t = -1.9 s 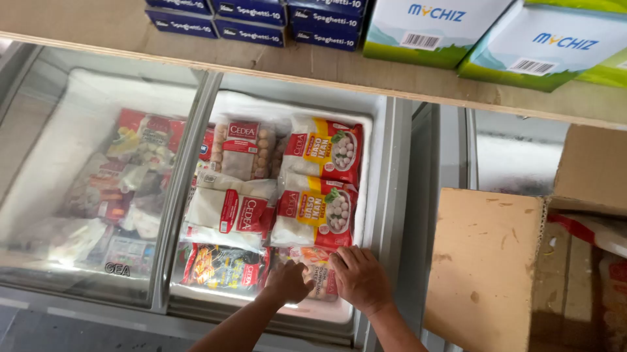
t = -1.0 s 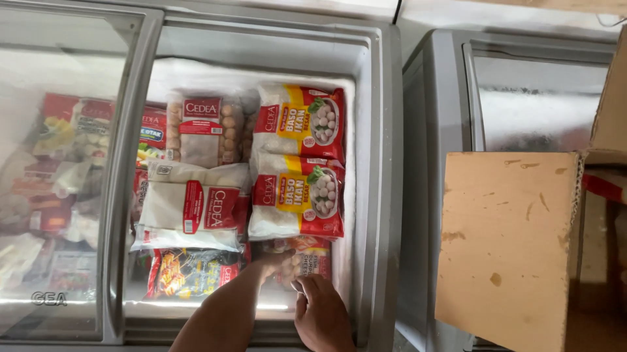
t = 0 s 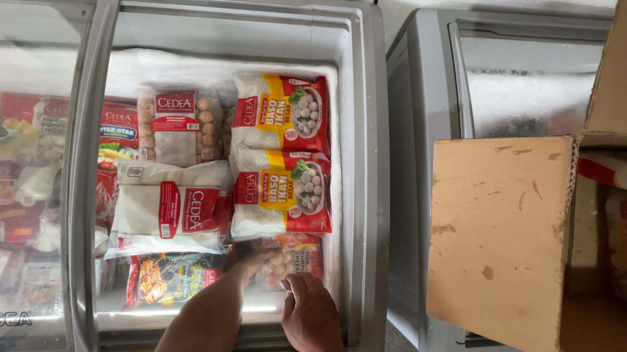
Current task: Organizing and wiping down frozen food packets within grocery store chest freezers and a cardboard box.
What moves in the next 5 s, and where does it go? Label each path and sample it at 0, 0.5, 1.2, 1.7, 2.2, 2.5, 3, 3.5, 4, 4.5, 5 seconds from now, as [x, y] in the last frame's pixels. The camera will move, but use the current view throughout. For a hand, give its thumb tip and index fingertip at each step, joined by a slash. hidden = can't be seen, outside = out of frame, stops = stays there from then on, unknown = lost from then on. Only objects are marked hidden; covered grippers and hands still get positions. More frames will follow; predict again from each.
Cedea fish dumpling cheese packets: [291, 260] [294, 260] [284, 276] [289, 270] [273, 285] [257, 295] [211, 287] [226, 104] [254, 144] [241, 130] [241, 130]
small purple wiping cloth: [287, 286] [290, 284] [297, 293] [307, 300] [306, 292] [309, 282] [314, 266] [255, 218] [292, 210] [257, 252] [474, 270]
left hand: [287, 254]/[287, 252] [290, 253]/[287, 249] [283, 250]/[276, 246] [277, 261]/[274, 259] [268, 263]/[267, 266] [252, 261]/[254, 268] [191, 270]/[209, 270] [201, 118]/[230, 103] [245, 168]/[201, 143] [238, 205]/[206, 177] [484, 257]/[485, 250]
right hand: [291, 296]/[287, 281] [293, 292]/[290, 280] [300, 300]/[297, 285] [306, 304]/[303, 291] [292, 295]/[303, 273] [262, 330]/[289, 259] [316, 240]/[312, 262] [309, 183]/[259, 171] [301, 196]/[300, 188] [277, 223]/[263, 239] [467, 244]/[452, 237]

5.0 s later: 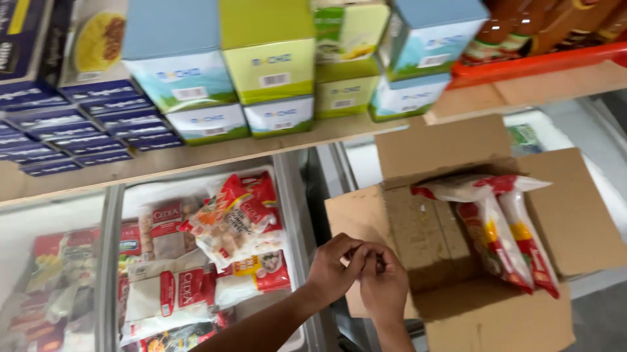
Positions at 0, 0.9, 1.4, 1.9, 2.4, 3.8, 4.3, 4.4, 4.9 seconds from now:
Cedea Baso Ikan fish ball packet: [475, 187] [417, 203] [284, 249] [274, 268] [261, 278] [278, 282] [258, 262] [264, 256] [263, 258]
small purple wiping cloth: [377, 264] [462, 232] [390, 234] [318, 237] [246, 240] [233, 260] [287, 273] [301, 265] [282, 264]
left hand: [363, 251]/[365, 247] [465, 163]/[457, 168] [268, 251]/[299, 240] [224, 270]/[264, 253] [215, 292]/[240, 286] [217, 284]/[248, 277] [223, 270]/[251, 253] [229, 267]/[254, 251] [218, 273]/[251, 262]
right hand: [368, 250]/[362, 249] [490, 221]/[462, 206] [317, 255]/[314, 253] [268, 239]/[270, 216] [244, 245]/[249, 224] [245, 255]/[228, 238] [293, 263]/[287, 255] [309, 244]/[294, 245] [241, 315]/[249, 288]

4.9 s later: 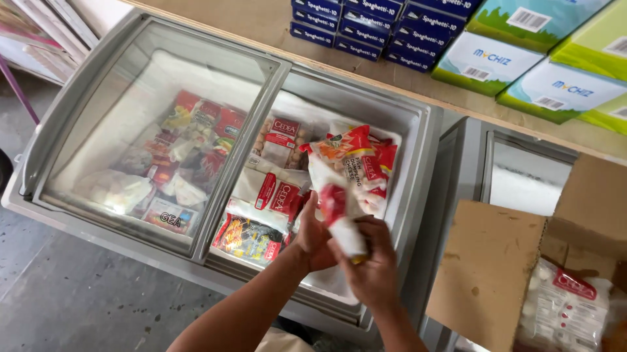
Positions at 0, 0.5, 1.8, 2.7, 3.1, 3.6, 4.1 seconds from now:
Cedea Baso Ikan fish ball packet: [336, 207] [328, 241] [326, 221] [341, 234] [314, 264] [311, 265] [309, 275]
small purple wiping cloth: [377, 223] [367, 209] hidden hidden hidden hidden hidden
left hand: [316, 196]/[341, 204] [324, 214]/[352, 213] [326, 203]/[360, 219] [302, 214]/[316, 217] [294, 244]/[288, 247] [296, 248]/[290, 262] [303, 250]/[300, 265]
right hand: [331, 244]/[350, 226] [361, 230]/[352, 201] [329, 274]/[340, 221] [363, 240]/[356, 243] [333, 265]/[331, 273] [331, 258]/[329, 263] [328, 265]/[332, 263]

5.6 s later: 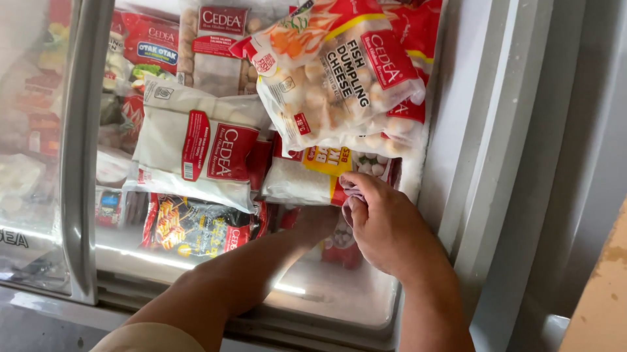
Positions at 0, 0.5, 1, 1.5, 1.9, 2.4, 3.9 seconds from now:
Cedea Baso Ikan fish ball packet: [328, 240] [328, 229] [323, 234] [315, 230] [318, 233] [309, 232] [325, 318]
left hand: [333, 224]/[335, 218] [347, 210]/[354, 197] [323, 248]/[341, 215] [335, 248]/[344, 221] [325, 235]/[326, 216] [320, 249]/[336, 230] unknown
right hand: [355, 198]/[349, 179] [350, 204]/[347, 178] [346, 203]/[346, 177] [348, 205]/[346, 176] [345, 204]/[343, 177] [342, 205]/[343, 177] outside/[535, 321]

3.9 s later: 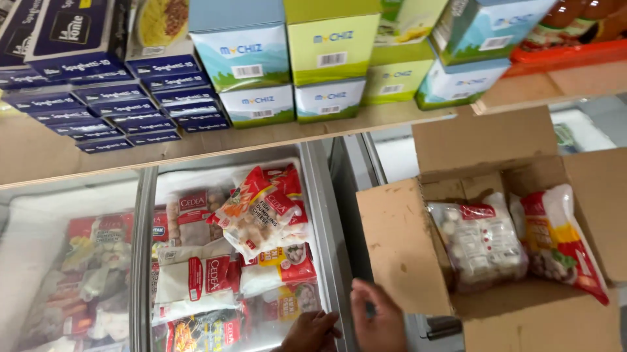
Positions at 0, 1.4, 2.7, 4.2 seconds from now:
Cedea Baso Ikan fish ball packet: [477, 242] [458, 233] [380, 227] [242, 272]
small purple wiping cloth: hidden [443, 278] [372, 249] hidden
right hand: [354, 295]/[356, 283] [459, 262]/[453, 254] [381, 245]/[374, 215] [254, 286]/[257, 256]

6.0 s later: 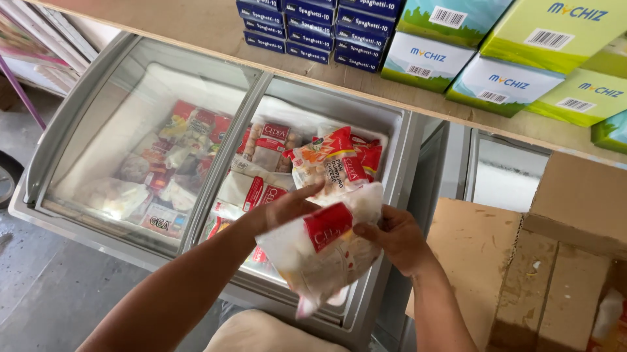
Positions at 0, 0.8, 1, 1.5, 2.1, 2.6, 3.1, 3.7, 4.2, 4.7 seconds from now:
Cedea Baso Ikan fish ball packet: [321, 246] [328, 217] [324, 219] [360, 237] [345, 237] [338, 238] [314, 258] [313, 242] [303, 247] [294, 250]
small purple wiping cloth: hidden [379, 222] hidden hidden hidden hidden hidden [350, 278] [328, 306] [328, 312]
left hand: [327, 195]/[343, 222] [348, 210]/[340, 196] [342, 202]/[340, 201] [303, 192]/[315, 197] [312, 205]/[336, 207] [312, 192]/[339, 211] [315, 218]/[332, 225] [286, 234]/[293, 229] [271, 215]/[296, 225] [274, 246]/[289, 237]
right hand: [356, 228]/[354, 214] [379, 229]/[380, 199] [348, 225]/[351, 200] [391, 243]/[369, 217] [353, 236]/[344, 204] [325, 243]/[317, 214] [338, 205]/[339, 201] [353, 249]/[350, 241] [342, 276]/[339, 272] [327, 286]/[328, 279]

